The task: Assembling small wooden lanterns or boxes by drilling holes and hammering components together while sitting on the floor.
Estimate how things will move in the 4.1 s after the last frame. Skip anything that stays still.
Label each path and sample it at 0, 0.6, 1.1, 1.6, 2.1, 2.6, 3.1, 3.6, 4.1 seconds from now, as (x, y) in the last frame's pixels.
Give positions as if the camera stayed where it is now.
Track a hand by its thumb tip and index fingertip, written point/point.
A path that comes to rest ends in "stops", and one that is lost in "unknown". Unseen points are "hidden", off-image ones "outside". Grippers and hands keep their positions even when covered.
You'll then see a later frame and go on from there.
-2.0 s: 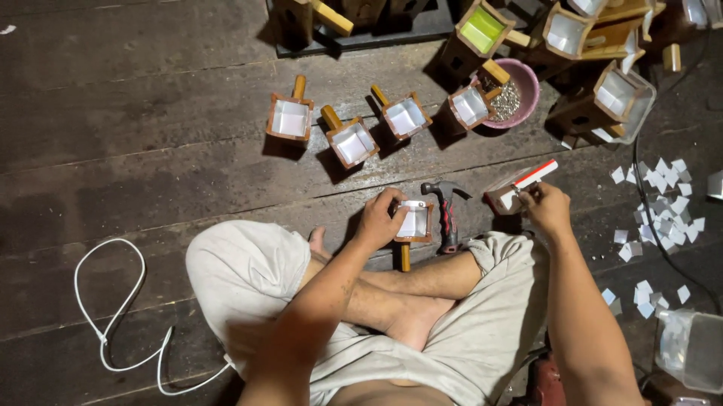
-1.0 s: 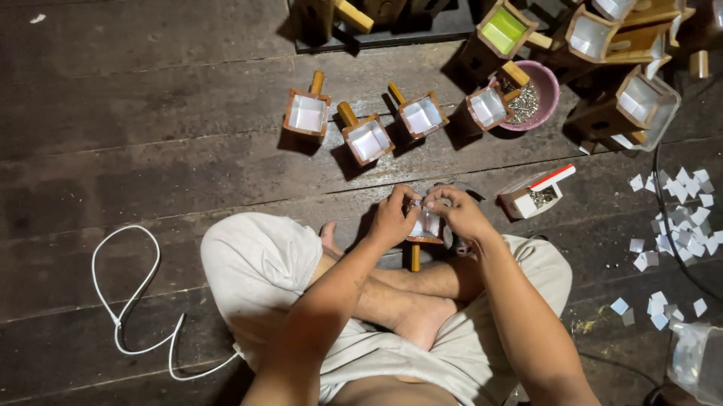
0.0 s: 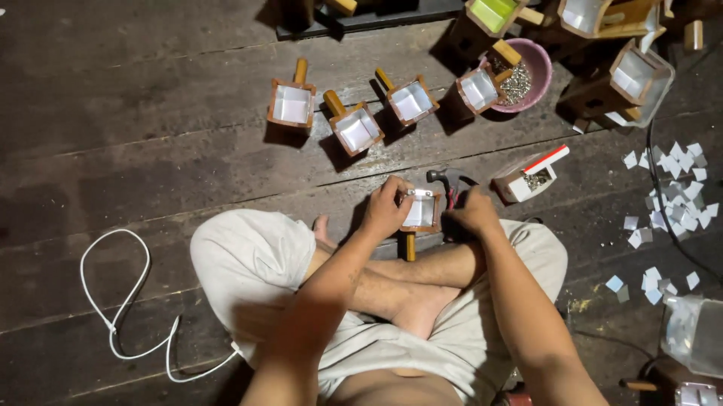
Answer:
small wooden lantern box with handle: (419, 212) (418, 213) (420, 212) (420, 211) (416, 210) (416, 220) (399, 222) (410, 216) (407, 219)
claw hammer with red and black handle: (452, 196) (452, 220) (453, 212) (448, 212) (441, 213) (481, 202) (444, 199) stops
right hand: (447, 212)/(467, 198) (438, 244)/(456, 218) (430, 244)/(444, 221) (425, 246)/(438, 222) (427, 244)/(438, 222) (455, 216)/(487, 194) (464, 199)/(467, 188) (553, 199)/(560, 195) (541, 190)/(547, 186)

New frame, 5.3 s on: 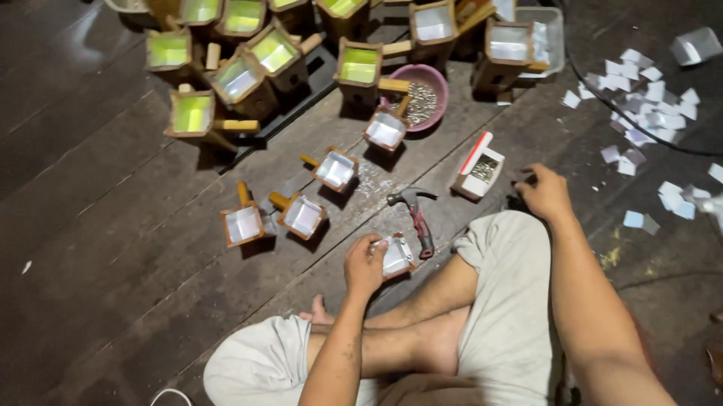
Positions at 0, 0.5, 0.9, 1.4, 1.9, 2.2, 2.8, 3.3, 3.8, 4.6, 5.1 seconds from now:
clear plastic tub of white strips: hidden hidden hidden hidden outside outside (553, 180) (544, 179) (532, 187) stops
small clear plastic square: hidden hidden hidden hidden hidden hidden hidden hidden hidden (458, 220) (396, 249)
left hand: (384, 245)/(381, 240) (386, 251)/(379, 237) (389, 254)/(385, 241) (382, 262)/(384, 248) (374, 266)/(372, 250) (375, 260)/(372, 246) (379, 251)/(372, 243) (383, 246)/(377, 238) (377, 244)/(371, 234) (379, 243)/(374, 233) (384, 248)/(379, 237)
right hand: (518, 182)/(523, 166) (492, 198)/(496, 195) (503, 172)/(507, 165) (531, 147)/(541, 136) (703, 241)/outside (675, 247)/(681, 240) (534, 186)/(538, 179) (519, 186)/(523, 177) (544, 175)/(551, 171) (463, 238)/(463, 231) (413, 253)/(413, 248)

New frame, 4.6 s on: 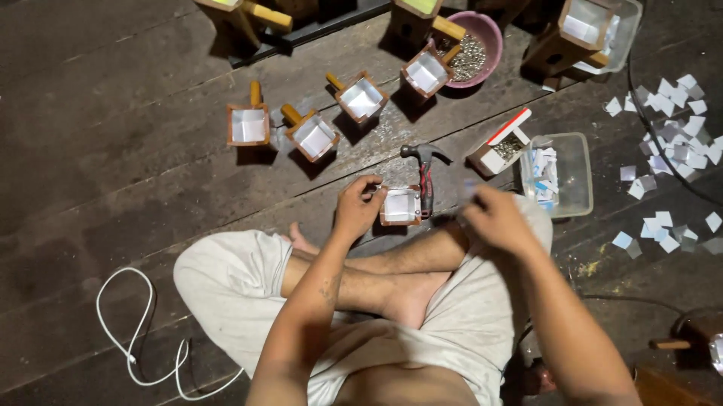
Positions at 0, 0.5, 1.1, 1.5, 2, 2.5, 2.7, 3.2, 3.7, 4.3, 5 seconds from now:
small clear plastic square: (470, 189) (398, 205) (395, 201) (393, 205) (393, 205) (396, 206) (397, 203) stops
left hand: (384, 193)/(381, 182) (388, 199)/(386, 187) (382, 200)/(383, 179) (384, 197)/(387, 178) (384, 191)/(386, 179) (386, 194)/(389, 184) (387, 192)/(391, 183) (388, 187)/(391, 184) (388, 187)/(385, 170) (389, 185)/(385, 178) (396, 187)/(393, 168)
right hand: (470, 208)/(471, 202) (413, 212)/(415, 208) (415, 188)/(411, 180) (407, 192)/(399, 187) (401, 197)/(396, 185) (406, 192)/(396, 183) (404, 191)/(403, 184) (403, 184)/(403, 179) (405, 181)/(405, 177) (408, 176)/(407, 178) (408, 175)/(408, 177)

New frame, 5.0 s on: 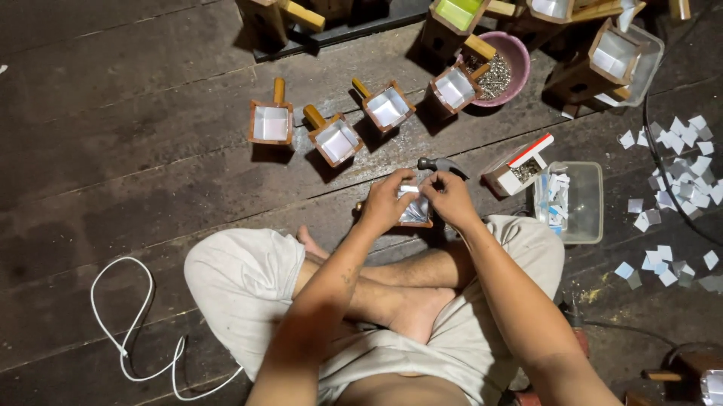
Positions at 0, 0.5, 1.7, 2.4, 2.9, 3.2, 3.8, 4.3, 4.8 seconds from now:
red electric drill: (580, 343) (580, 343) (714, 288) (502, 195) (497, 193) (494, 194) (477, 189) (477, 192) (484, 195)
right hand: (425, 187)/(425, 189) (525, 228)/(536, 222) (718, 348)/outside (546, 241)/(560, 177) (540, 236)/(549, 174) (537, 237)/(546, 175) (524, 228)/(525, 160) (519, 230)/(525, 164) (524, 238)/(533, 171)

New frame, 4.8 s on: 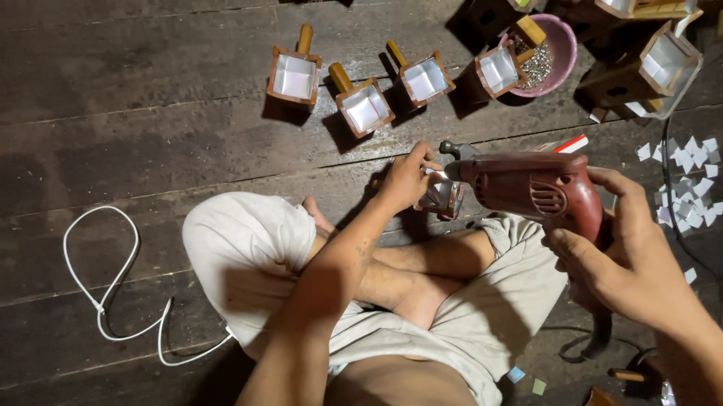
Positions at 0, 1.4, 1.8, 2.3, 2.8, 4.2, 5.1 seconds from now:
red electric drill: (535, 189) (529, 188) (531, 184) (533, 183) (530, 181) (526, 182) (522, 167)
right hand: (564, 243)/(589, 172) (549, 241)/(573, 178) (550, 240)/(576, 177) (549, 239)/(575, 178) (549, 239)/(575, 176) (549, 236)/(578, 180) (552, 232)/(581, 167)

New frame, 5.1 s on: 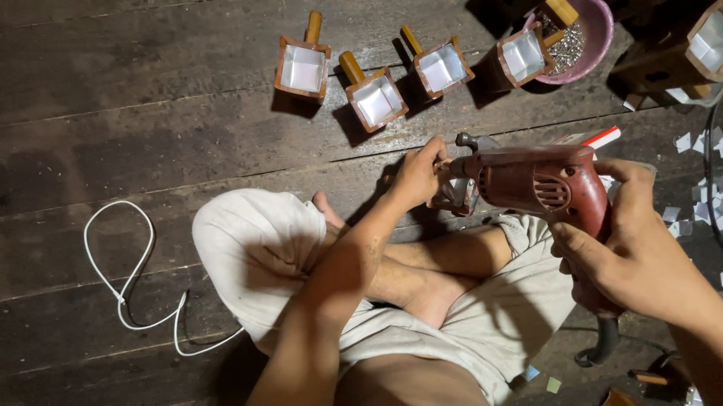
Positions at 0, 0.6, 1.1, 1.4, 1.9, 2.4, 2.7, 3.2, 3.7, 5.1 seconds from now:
claw hammer with red and black handle: (480, 144) (480, 144) (480, 144) (480, 144) (480, 144) (480, 144) (480, 144) (480, 144) (480, 144) (488, 158)
red electric drill: (540, 183) (655, 230) (640, 369) (584, 354) (584, 387) stops
left hand: (455, 166)/(443, 158) (441, 174)/(437, 159) (441, 175)/(437, 157) (438, 175)/(432, 159) (443, 177)/(436, 163) stops
right hand: (571, 235)/(605, 166) (636, 281)/(696, 216) (631, 395)/(620, 370) (566, 367)/(551, 357) (580, 194)/(586, 172) (555, 168)/(560, 160) (571, 175)/(572, 164) (492, 176)/(487, 168) (469, 164)/(462, 153) (476, 170)/(485, 169)

